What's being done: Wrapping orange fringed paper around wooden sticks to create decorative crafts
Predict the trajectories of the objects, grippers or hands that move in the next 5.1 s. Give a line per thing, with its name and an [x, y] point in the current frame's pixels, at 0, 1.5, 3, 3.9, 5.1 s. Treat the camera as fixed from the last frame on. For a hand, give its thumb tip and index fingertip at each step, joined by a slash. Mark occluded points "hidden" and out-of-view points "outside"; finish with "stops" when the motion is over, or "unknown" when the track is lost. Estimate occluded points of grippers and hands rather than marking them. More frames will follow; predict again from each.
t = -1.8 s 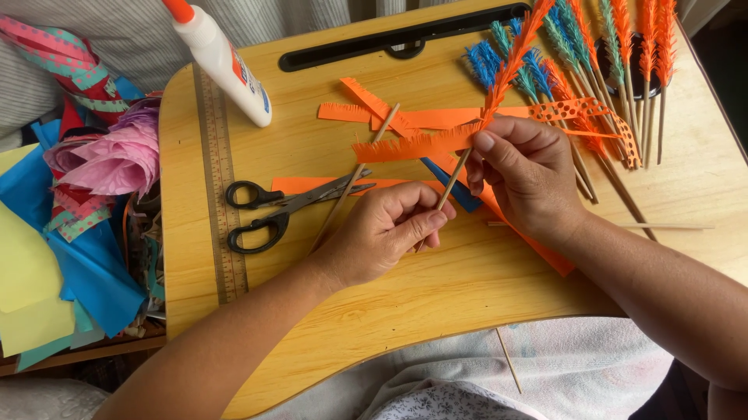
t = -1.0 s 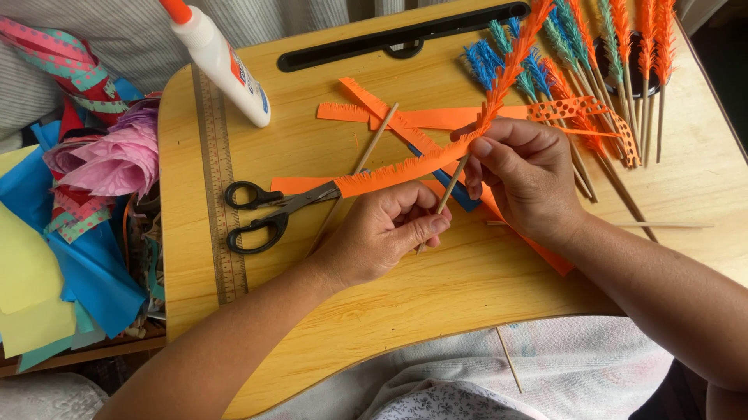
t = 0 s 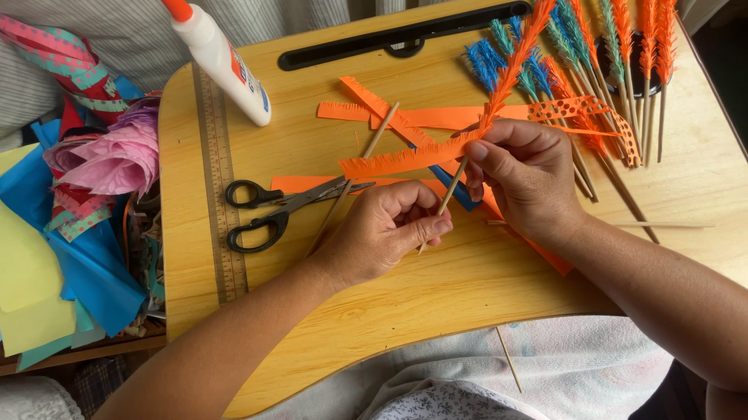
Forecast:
right hand: [472, 150]/[477, 151] [468, 149]/[470, 151] [465, 154]/[463, 161] [474, 143]/[469, 152] [468, 145]/[462, 155]

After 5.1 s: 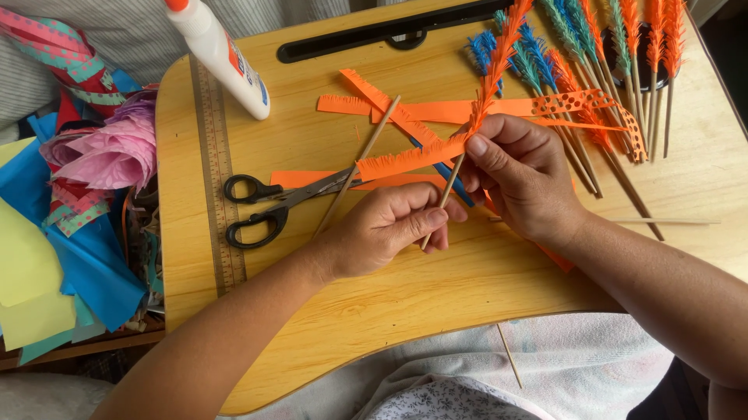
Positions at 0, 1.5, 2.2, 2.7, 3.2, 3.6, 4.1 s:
right hand: [469, 140]/[463, 151] [465, 153]/[468, 155] [465, 144]/[472, 147] [468, 149]/[473, 148] [465, 153]/[466, 154] stops

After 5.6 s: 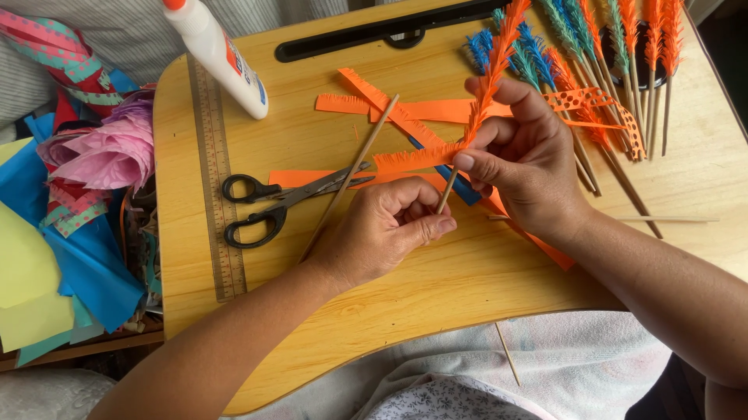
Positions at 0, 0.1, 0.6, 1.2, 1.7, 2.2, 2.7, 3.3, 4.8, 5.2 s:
wooden stick with orange fringed paper: [478, 114] [478, 114] [486, 107] [493, 105] [489, 108] [489, 108] [486, 107] stops
left hand: [454, 224]/[443, 224] [454, 225]/[441, 226] [441, 211]/[449, 218] [444, 211]/[446, 216] [445, 210]/[446, 215] [447, 211]/[444, 211] [447, 210]/[439, 215] [452, 214]/[440, 217] [450, 213]/[447, 220] [449, 212]/[463, 208]
right hand: [460, 161]/[475, 86] [457, 161]/[477, 81] [466, 154]/[481, 72] [463, 158]/[476, 83] [463, 158]/[472, 84] [465, 162]/[483, 82] [462, 156]/[482, 68] [465, 155]/[478, 68] [464, 155]/[485, 70] [461, 159]/[479, 66]

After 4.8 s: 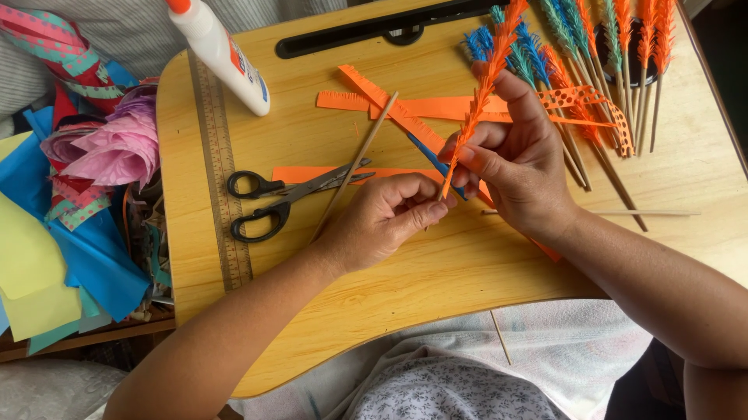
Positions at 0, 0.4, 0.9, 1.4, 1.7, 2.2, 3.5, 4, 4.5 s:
left hand: [447, 209]/[444, 215] [445, 208]/[459, 203] [450, 208]/[426, 221] [450, 217]/[434, 221] [450, 220]/[432, 221] [455, 220]/[433, 221] [440, 210]/[438, 198] [441, 207]/[442, 205] [442, 209]/[431, 210]
right hand: [460, 154]/[482, 72] [457, 158]/[476, 68] [455, 164]/[478, 66] [452, 165]/[478, 67] [455, 167]/[477, 68] [453, 168]/[479, 72] [449, 169]/[480, 68] [453, 169]/[484, 70] [447, 173]/[492, 71]

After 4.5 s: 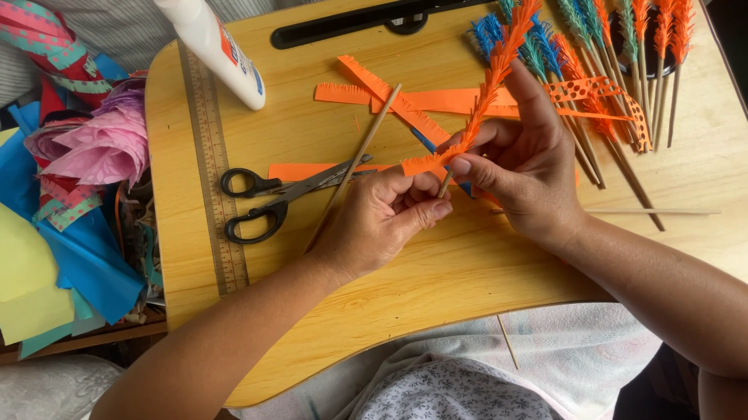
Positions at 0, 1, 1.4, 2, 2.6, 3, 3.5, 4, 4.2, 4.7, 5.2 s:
left hand: [449, 208]/[438, 209] [453, 209]/[436, 206] [454, 211]/[432, 206] [448, 206]/[448, 210] [449, 204]/[438, 213] [450, 205]/[439, 214] [453, 208]/[437, 213] [454, 209]/[438, 212] [453, 208]/[437, 211] [449, 201]/[425, 205] [439, 191]/[417, 197]
right hand: [456, 169]/[505, 59] [457, 167]/[508, 58] [458, 168]/[504, 59] [466, 159]/[523, 44] [462, 165]/[526, 49] [462, 163]/[526, 51] [461, 160]/[524, 52] [455, 164]/[528, 53] [454, 164]/[524, 51] [456, 158]/[507, 57] [455, 150]/[485, 57]

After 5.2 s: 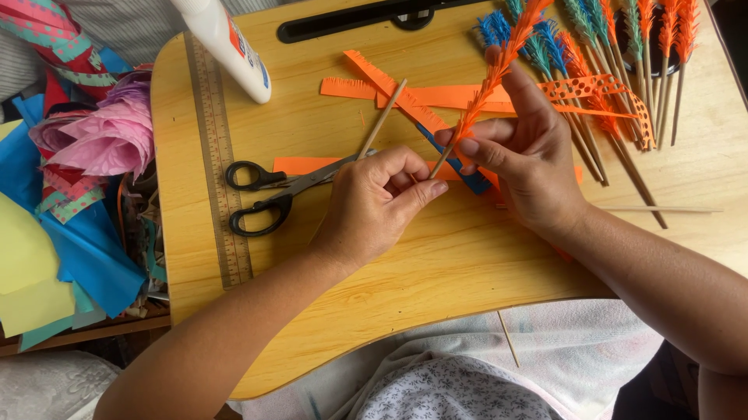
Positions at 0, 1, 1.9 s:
left hand: [444, 186]/[422, 192] [442, 189]/[449, 141] [432, 192]/[450, 146]

